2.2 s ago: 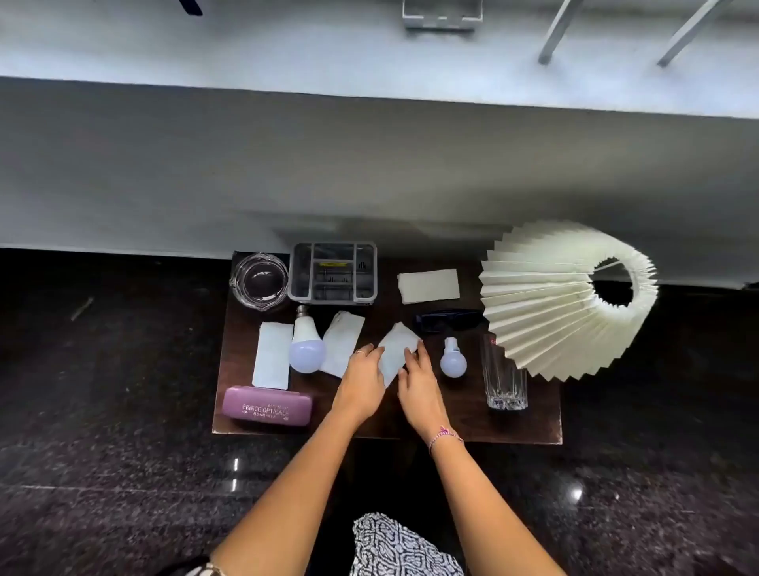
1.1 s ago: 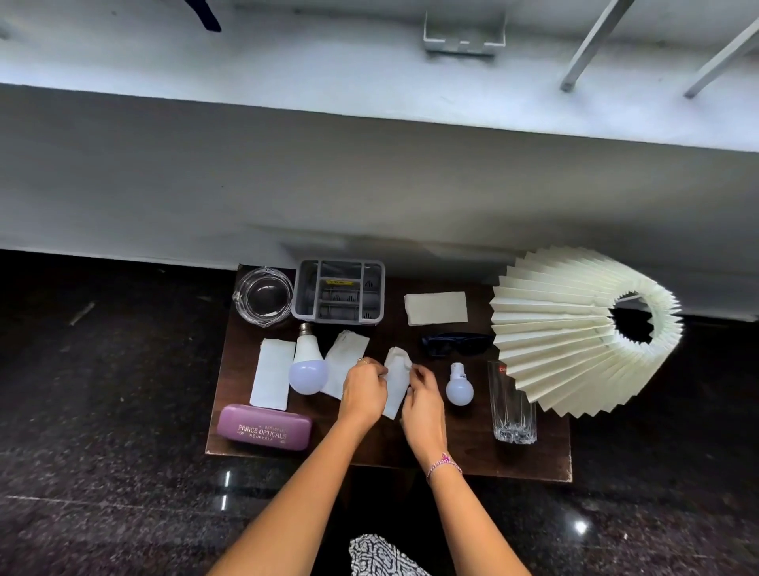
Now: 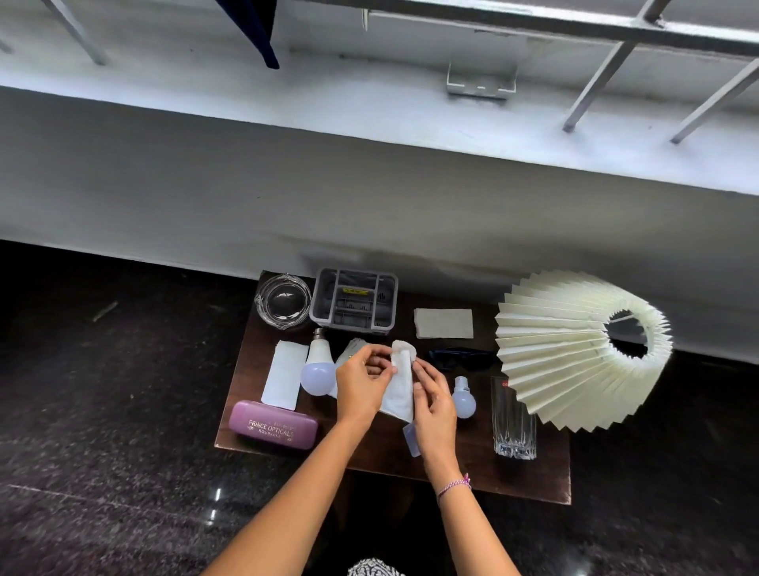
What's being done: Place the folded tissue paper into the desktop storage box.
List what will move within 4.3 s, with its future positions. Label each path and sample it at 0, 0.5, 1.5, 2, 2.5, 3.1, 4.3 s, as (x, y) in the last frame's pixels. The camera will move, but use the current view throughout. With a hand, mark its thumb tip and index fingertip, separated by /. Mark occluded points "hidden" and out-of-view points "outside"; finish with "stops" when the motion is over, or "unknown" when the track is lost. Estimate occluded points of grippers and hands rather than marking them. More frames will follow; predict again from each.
folded white tissue: (400, 380) (395, 358) (364, 263) (361, 274) stops
left hand: (394, 369)/(391, 353) (379, 352)/(376, 329) (346, 269)/(343, 262) (341, 276)/(340, 268) (340, 282)/(340, 269) (282, 334)/(283, 330) (276, 365)/(271, 355)
right hand: (417, 384)/(412, 361) (405, 362)/(426, 336) (375, 269)/(382, 256) (373, 281)/(376, 264) (372, 284)/(375, 264) (299, 335)/(289, 325) (280, 371)/(289, 364)

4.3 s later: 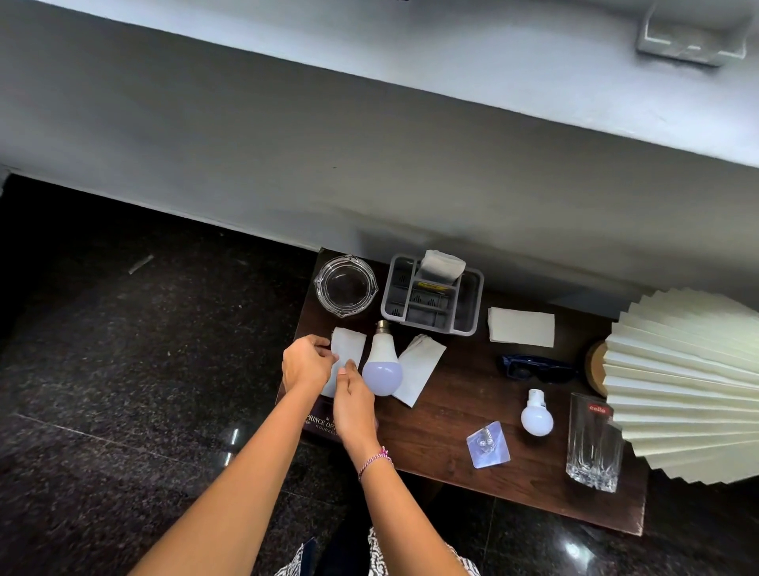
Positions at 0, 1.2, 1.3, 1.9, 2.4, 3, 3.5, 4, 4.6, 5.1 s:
folded white tissue: (344, 359) (338, 349) (343, 350) (397, 356) (431, 345) (438, 314) (433, 304) (428, 317) (430, 325) (428, 329)
left hand: (333, 354)/(327, 343) (341, 340)/(338, 336) (347, 341)/(349, 341) (393, 339)/(402, 342) (423, 344)/(423, 333) (421, 308)/(430, 297) (409, 303)/(427, 291) (412, 321)/(425, 308) (412, 327)/(412, 315) (433, 361)/(436, 355)
right hand: (344, 367)/(350, 357) (342, 354)/(340, 339) (354, 355)/(348, 339) (414, 360)/(422, 335) (452, 351)/(460, 325) (462, 309)/(458, 302) (456, 305)/(451, 297) (449, 322)/(447, 309) (455, 330)/(455, 317) (472, 369)/(464, 359)

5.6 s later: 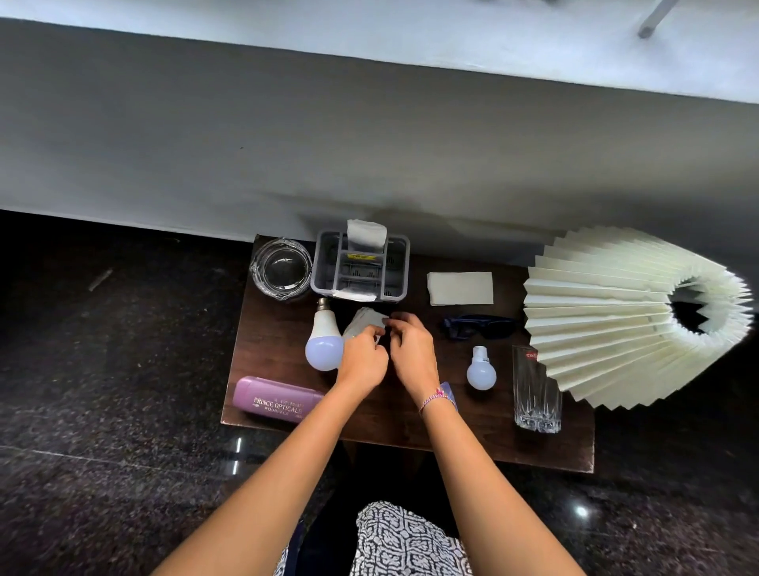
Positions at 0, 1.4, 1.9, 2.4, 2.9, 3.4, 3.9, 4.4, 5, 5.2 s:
folded white tissue: (368, 324) (380, 347) (389, 349) (402, 327) (422, 298) (413, 274) (400, 261) stops
left hand: (372, 345)/(380, 328) (385, 350)/(373, 322) (376, 340)/(373, 346) (389, 322)/(386, 317) (410, 315)/(413, 297) (404, 272)/(406, 262) (393, 256)/(406, 259) (401, 260)/(401, 245) (454, 294)/(452, 289) (448, 287)/(445, 285)
right hand: (400, 334)/(387, 319) (406, 345)/(402, 343) (407, 337)/(408, 332) (424, 322)/(413, 333) (458, 280)/(416, 289) (444, 257)/(396, 266) (428, 245)/(391, 253) (444, 252)/(409, 250) (479, 281)/(473, 275) (476, 281)/(475, 274)

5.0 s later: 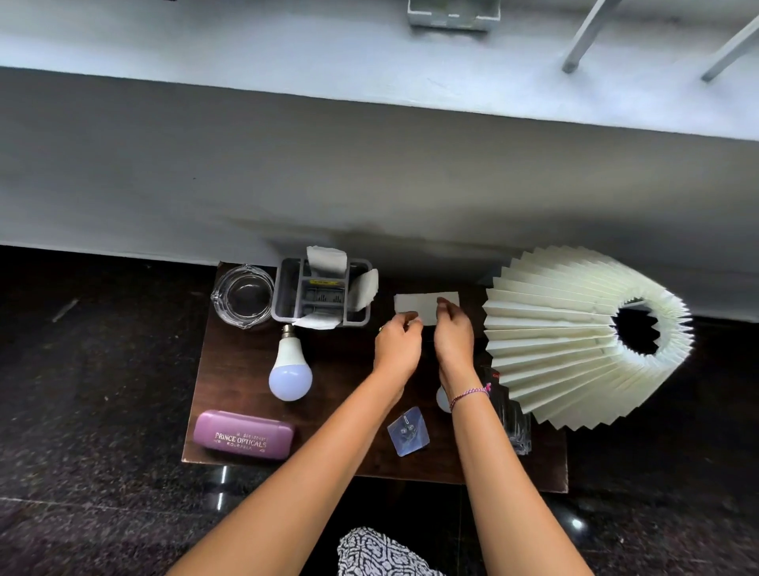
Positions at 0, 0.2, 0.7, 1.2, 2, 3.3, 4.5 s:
folded white tissue: (426, 306) (426, 307) (423, 308) (428, 310) (393, 304) (285, 283) (291, 295)
left hand: (417, 318)/(416, 312) (412, 310)/(410, 308) (409, 303)/(405, 310) (412, 301)/(418, 316) (379, 295)/(387, 281) (281, 281)/(286, 269) (290, 321)/(297, 302)
right hand: (442, 303)/(438, 297) (441, 302)/(441, 295) (443, 307)/(443, 302) (441, 307)/(438, 300) (431, 295)/(396, 282) (309, 263)/(279, 270) (348, 300)/(312, 290)

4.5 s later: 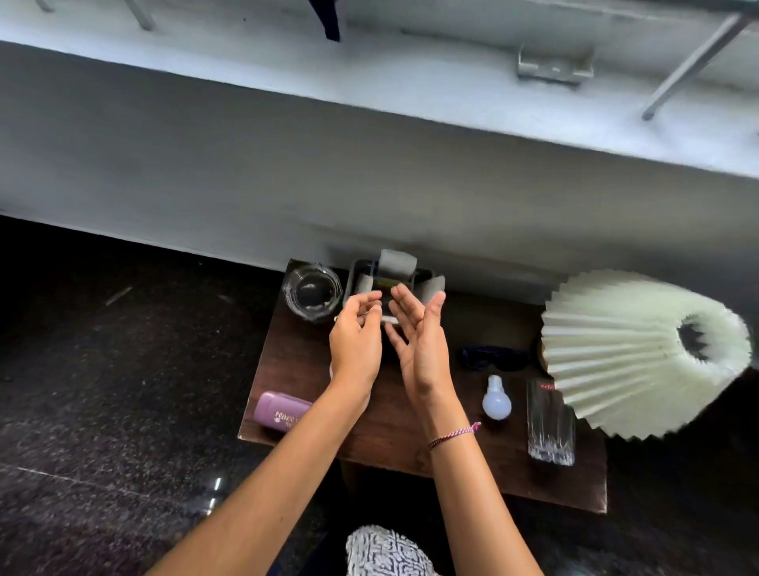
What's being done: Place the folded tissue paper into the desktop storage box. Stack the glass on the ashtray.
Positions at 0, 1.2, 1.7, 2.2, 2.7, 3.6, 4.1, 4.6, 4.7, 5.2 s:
clear drinking glass: hidden (556, 429) (549, 425) (542, 422) (549, 430) (484, 451) (417, 416) (355, 378) (343, 369) (308, 306)
left hand: (375, 308)/(383, 292) (548, 449)/(538, 435) (548, 444)/(539, 429) (536, 431)/(521, 421) (540, 438)/(533, 429) (450, 430)/(464, 436) (391, 373)/(392, 401) (330, 346)/(331, 368) (322, 336)/(323, 360) (285, 296)/(290, 307)
right hand: (434, 292)/(394, 284) (588, 461)/(588, 441) (578, 440)/(585, 429) (559, 426)/(563, 419) (564, 439)/(569, 428) (491, 467)/(494, 438) (416, 443)/(429, 402) (378, 372)/(370, 389) (364, 347)/(357, 388) (327, 297)/(326, 312)

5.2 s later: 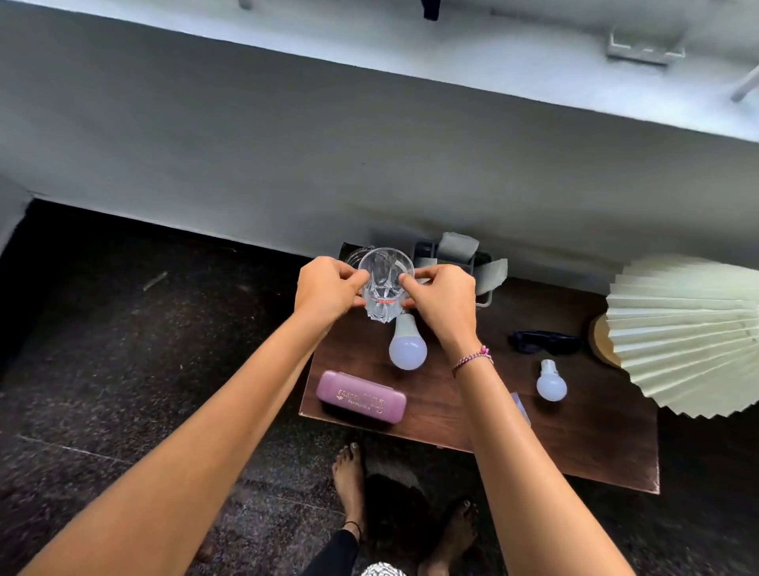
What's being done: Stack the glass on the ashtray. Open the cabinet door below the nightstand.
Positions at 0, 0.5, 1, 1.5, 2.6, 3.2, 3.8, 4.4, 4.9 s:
clear drinking glass: (384, 284) (371, 262) stops
left hand: (361, 274)/(369, 284) (351, 251)/(357, 259) (351, 253)/(350, 261) (350, 253)/(347, 259) (452, 385)/(464, 380) (468, 465)/(477, 464) (455, 469)/(468, 479) (450, 475)/(455, 477) (451, 459)/(450, 497)
right hand: (407, 274)/(404, 290) (394, 255)/(388, 269) (387, 256)/(386, 264) (381, 253)/(386, 258) (518, 376)/(508, 366) (530, 466)/(519, 457) (487, 466)/(488, 453) (481, 467)/(472, 462) (489, 466)/(477, 479)

